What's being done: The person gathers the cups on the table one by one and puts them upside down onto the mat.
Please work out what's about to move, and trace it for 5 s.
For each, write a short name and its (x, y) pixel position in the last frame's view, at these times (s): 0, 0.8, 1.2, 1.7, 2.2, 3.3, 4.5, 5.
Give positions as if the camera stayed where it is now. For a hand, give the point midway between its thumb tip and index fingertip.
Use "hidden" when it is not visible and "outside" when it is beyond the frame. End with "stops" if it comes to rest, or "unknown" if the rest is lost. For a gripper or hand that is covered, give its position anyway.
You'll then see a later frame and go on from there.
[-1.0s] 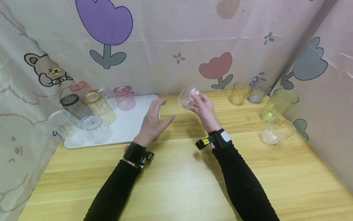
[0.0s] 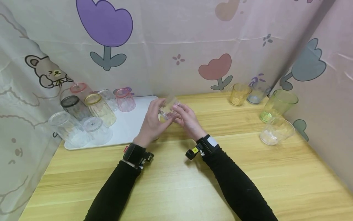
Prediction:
small clear glass: (168, 107) (129, 99) (123, 97) (124, 102) (125, 108) (123, 110) stops
left hand: (172, 109) (136, 94) (126, 93) (124, 98) (126, 105) (124, 107) (163, 120) (162, 124)
right hand: (175, 105) (164, 118) (160, 124) (160, 125) (160, 124) (159, 125) (211, 77) (250, 81)

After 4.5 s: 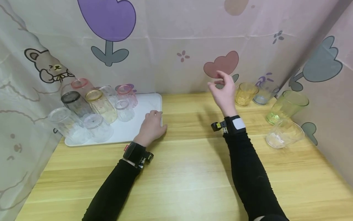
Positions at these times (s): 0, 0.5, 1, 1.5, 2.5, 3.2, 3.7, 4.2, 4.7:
short amber glass: (245, 94) (245, 94) (246, 93) (246, 93) (237, 89) (228, 76) (197, 82) (171, 99) (168, 103)
left hand: (165, 119) (165, 124) (165, 124) (165, 124) (165, 125) (166, 120) (170, 103) stops
right hand: (217, 76) (258, 80) (257, 87) (253, 91) (245, 86) (235, 70) (203, 77) (177, 93) (172, 99)

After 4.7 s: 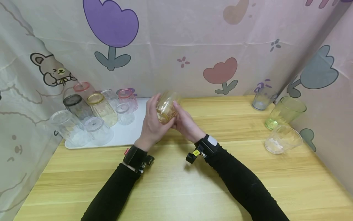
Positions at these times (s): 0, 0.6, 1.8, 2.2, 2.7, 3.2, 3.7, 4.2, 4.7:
short amber glass: (168, 106) (157, 102) (132, 109) (132, 121) (128, 126) (125, 127) (124, 128) (124, 128) (121, 129)
left hand: (169, 107) (158, 100) (134, 101) (134, 112) (131, 119) (128, 121) (126, 122) (127, 121) (132, 104)
right hand: (172, 102) (168, 109) (163, 131) (162, 131) (162, 132) (162, 132) (162, 132) (161, 132) (171, 116)

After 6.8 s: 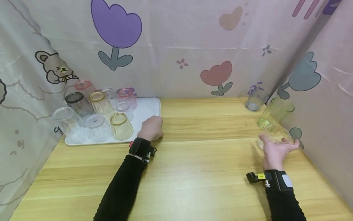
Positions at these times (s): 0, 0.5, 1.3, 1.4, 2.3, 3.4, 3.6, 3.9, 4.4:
wide clear glass: (274, 136) (271, 135) (223, 107) (215, 104) (166, 104) (152, 91) (152, 91) (150, 95) (150, 99)
left hand: (161, 133) (161, 133) (161, 133) (161, 134) (168, 104) (157, 86) (157, 86) (154, 92) (152, 93)
right hand: (285, 137) (277, 135) (229, 103) (221, 101) (170, 100) (163, 120) (162, 124) (161, 129) (161, 128)

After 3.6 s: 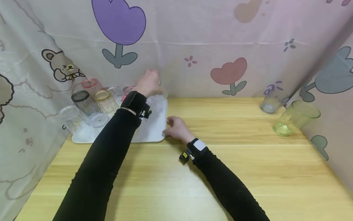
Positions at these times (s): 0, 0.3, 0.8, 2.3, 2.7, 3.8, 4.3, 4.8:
wide clear glass: (157, 91) (155, 94) (156, 98) (152, 98) stops
left hand: (162, 86) (159, 91) (157, 92) (166, 114) (164, 125) (167, 129) stops
right hand: (167, 125) (165, 131) (165, 129) (215, 90) (258, 87) (311, 114) (304, 116) (306, 117)

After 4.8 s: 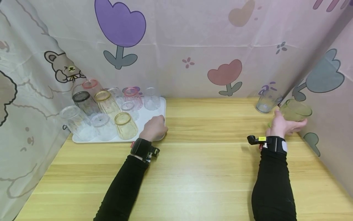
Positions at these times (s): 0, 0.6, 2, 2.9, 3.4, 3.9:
tall green glass: (291, 115) (281, 101) (230, 89) (193, 102) (189, 104) (163, 91)
left hand: (165, 128) (166, 128) (176, 108) (188, 106) (185, 106) (162, 91)
right hand: (298, 115) (295, 102) (247, 88) (202, 95) (197, 98) (178, 113)

